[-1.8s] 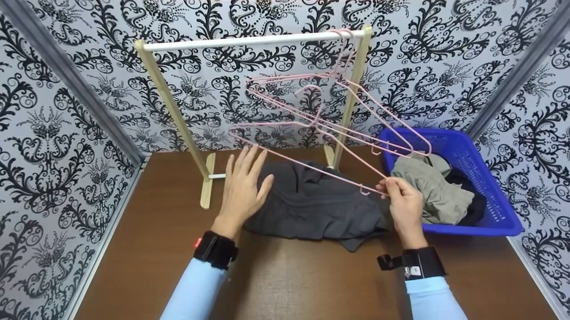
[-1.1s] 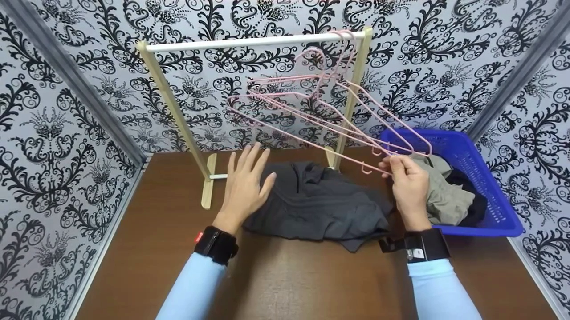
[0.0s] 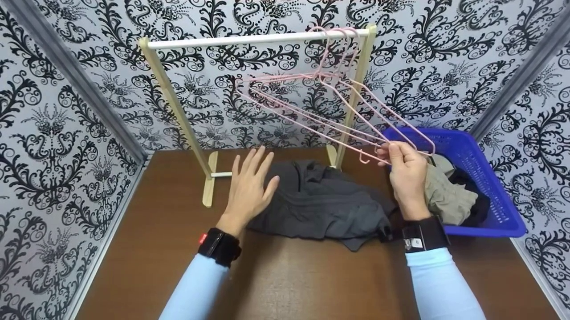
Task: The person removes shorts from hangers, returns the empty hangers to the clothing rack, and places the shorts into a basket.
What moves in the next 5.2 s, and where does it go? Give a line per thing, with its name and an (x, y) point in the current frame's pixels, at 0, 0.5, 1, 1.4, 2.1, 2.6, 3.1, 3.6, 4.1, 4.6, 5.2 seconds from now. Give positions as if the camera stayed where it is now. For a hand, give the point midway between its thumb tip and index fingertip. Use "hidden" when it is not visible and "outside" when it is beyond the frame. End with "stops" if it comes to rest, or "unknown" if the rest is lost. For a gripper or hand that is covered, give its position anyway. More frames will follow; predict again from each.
left hand: (276, 167) (276, 172) (275, 175) (274, 178) (277, 186) (279, 190) (280, 191) stops
right hand: (388, 147) (387, 150) (379, 168) (369, 180) (351, 199) (334, 207) (323, 207) (319, 207) (319, 208) (324, 212) (335, 218)

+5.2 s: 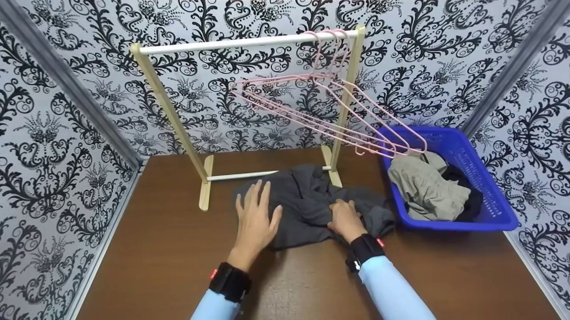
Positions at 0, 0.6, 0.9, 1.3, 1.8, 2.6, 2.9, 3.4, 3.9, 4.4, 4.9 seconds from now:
dark gray shorts: (313, 208) (319, 210) (324, 211) (331, 213) (336, 211) (337, 216) (337, 215) (340, 214) (346, 212) (356, 210) (373, 206)
right hand: (331, 218) (352, 209) (360, 209) (372, 197) (379, 195) (342, 211) (331, 222) (340, 219) (364, 213) (384, 208) (401, 205)

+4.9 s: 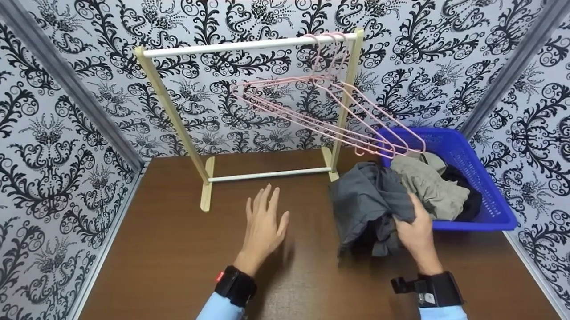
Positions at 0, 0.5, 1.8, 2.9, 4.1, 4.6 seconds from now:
dark gray shorts: (372, 206) (401, 202) (451, 172) (431, 178) (426, 178) hidden
right hand: (401, 205) (428, 207) (485, 171) (443, 175) (419, 190) unknown

